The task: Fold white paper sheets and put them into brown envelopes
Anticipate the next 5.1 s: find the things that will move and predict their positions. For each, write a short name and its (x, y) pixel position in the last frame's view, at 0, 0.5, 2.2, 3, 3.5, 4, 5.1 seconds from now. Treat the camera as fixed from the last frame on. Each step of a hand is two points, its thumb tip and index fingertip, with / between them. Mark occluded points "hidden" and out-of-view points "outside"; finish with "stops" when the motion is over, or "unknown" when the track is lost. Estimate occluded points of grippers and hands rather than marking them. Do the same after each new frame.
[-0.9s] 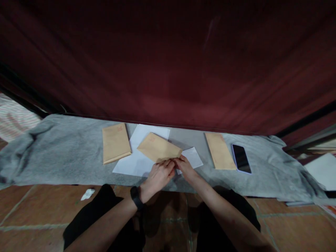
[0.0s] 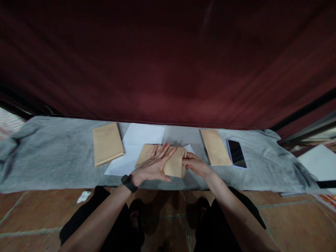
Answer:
brown envelope: (162, 160) (164, 162) (171, 161) (176, 170) (174, 172) (161, 159) (149, 153)
folded white paper: (188, 149) (188, 149) (188, 149) (188, 149) (188, 149) (188, 149) (196, 141)
left hand: (170, 181)/(175, 149) (170, 177)/(179, 152) (164, 170)/(173, 149) (172, 182)/(185, 166) (173, 180)/(191, 171) (165, 169)/(172, 148) (155, 165)/(157, 140)
right hand: (179, 163)/(176, 161) (179, 166)/(178, 164) (192, 164)/(189, 161) unknown

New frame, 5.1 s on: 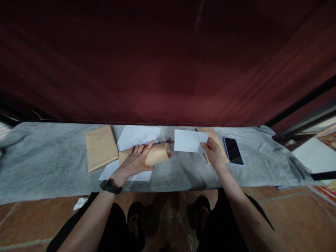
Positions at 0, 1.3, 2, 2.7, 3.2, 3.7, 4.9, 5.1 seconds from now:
brown envelope: (145, 155) (158, 156) (160, 155) (172, 140) (170, 143) (175, 146) stops
folded white paper: (191, 141) (185, 150) (188, 148) hidden hidden hidden hidden hidden
left hand: (151, 167)/(152, 141) (164, 167)/(165, 142) (166, 166)/(168, 143) (164, 149)/(158, 142) (176, 160)/(175, 157) (172, 166)/(170, 160) (166, 162)/(165, 156) (169, 154)/(169, 150)
right hand: (201, 144)/(202, 144) (180, 154)/(178, 159) (182, 155)/(184, 149) (186, 153)/(185, 150) (183, 157)/(181, 154) (185, 159)/(185, 160) (182, 161)/(181, 150) (178, 164)/(178, 153)

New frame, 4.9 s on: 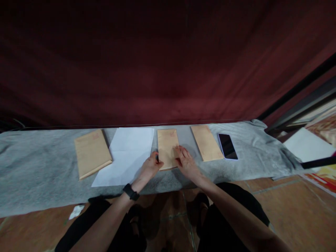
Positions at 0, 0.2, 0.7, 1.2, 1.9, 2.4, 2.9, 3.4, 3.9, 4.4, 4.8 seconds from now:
left hand: (161, 162)/(160, 156) (163, 155)/(164, 150) (175, 140)/(176, 132) (177, 153)/(179, 145) (181, 187)/(180, 168) (175, 185)/(176, 168) (165, 175)/(170, 166) (161, 172)/(168, 167) (164, 174)/(171, 167) (172, 182)/(171, 167) (174, 186)/(171, 167)
right hand: (177, 160)/(176, 150) (174, 164)/(173, 153) (175, 165)/(174, 154) (182, 157)/(177, 155) (172, 156)/(170, 148) (172, 144)/(174, 136) (177, 169)/(174, 158) (179, 166)/(176, 166) (179, 164)/(177, 165) (169, 178)/(167, 165) (177, 180)/(175, 165)

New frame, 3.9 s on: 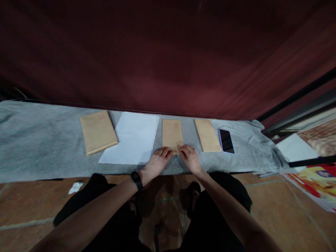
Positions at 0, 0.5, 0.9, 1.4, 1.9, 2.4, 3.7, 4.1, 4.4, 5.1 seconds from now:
brown envelope: (173, 137) (173, 136) (172, 137) (173, 136) (172, 137) (172, 136) (173, 137) (177, 130) (182, 128) (172, 138)
left hand: (166, 159)/(173, 154) (173, 167)/(173, 153) (175, 170)/(173, 153) (178, 172)/(174, 154) (183, 176)/(178, 155) (182, 172)/(179, 155) (168, 155)/(166, 145) (176, 152)/(176, 147) (181, 148)/(179, 148) (170, 153)/(165, 153)
right hand: (181, 152)/(179, 152) (171, 163)/(170, 151) (178, 165)/(177, 152) (180, 164)/(179, 153) (178, 149)/(176, 141) (172, 131)/(171, 123) (175, 161)/(176, 151) (182, 149)/(180, 144) (186, 146)/(184, 148) (175, 159)/(173, 149)

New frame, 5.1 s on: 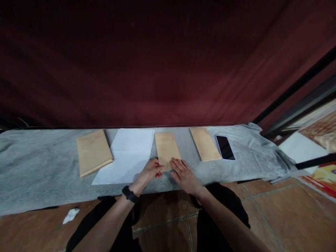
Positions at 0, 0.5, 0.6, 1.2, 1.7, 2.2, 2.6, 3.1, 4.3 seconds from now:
left hand: (166, 166)/(162, 167) (174, 148)/(174, 140) (174, 144)/(174, 137) (178, 156)/(180, 147) (183, 177)/(185, 164) (185, 191)/(184, 171) (186, 195)/(181, 169) (173, 192)/(170, 169) (175, 145)/(176, 138)
right hand: (173, 173)/(170, 162) (170, 178)/(171, 163) (170, 179)/(171, 163) (179, 168)/(173, 167) (186, 161)/(181, 161) (175, 166)/(170, 161) (174, 166)/(171, 157) (177, 166)/(176, 155) (177, 165)/(178, 154)

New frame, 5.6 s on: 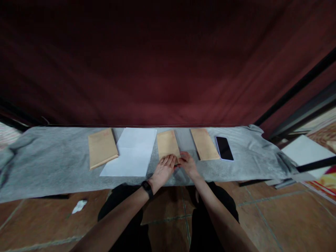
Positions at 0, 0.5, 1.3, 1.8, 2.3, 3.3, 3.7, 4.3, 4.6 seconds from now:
brown envelope: (168, 146) (170, 139) (171, 149) (172, 149) (171, 149) (172, 147) (179, 137) (174, 148) (174, 148)
left hand: (174, 166)/(178, 158) (158, 145)/(163, 143) (176, 157)/(177, 150) (179, 143)/(180, 137) (173, 172)/(176, 163) unknown
right hand: (179, 156)/(177, 154) (183, 151)/(181, 146) (180, 160)/(178, 152) (177, 164)/(178, 154) (179, 163)/(178, 154) (172, 170)/(172, 159) (185, 153)/(180, 156) (178, 164)/(176, 155) (174, 170)/(176, 160)

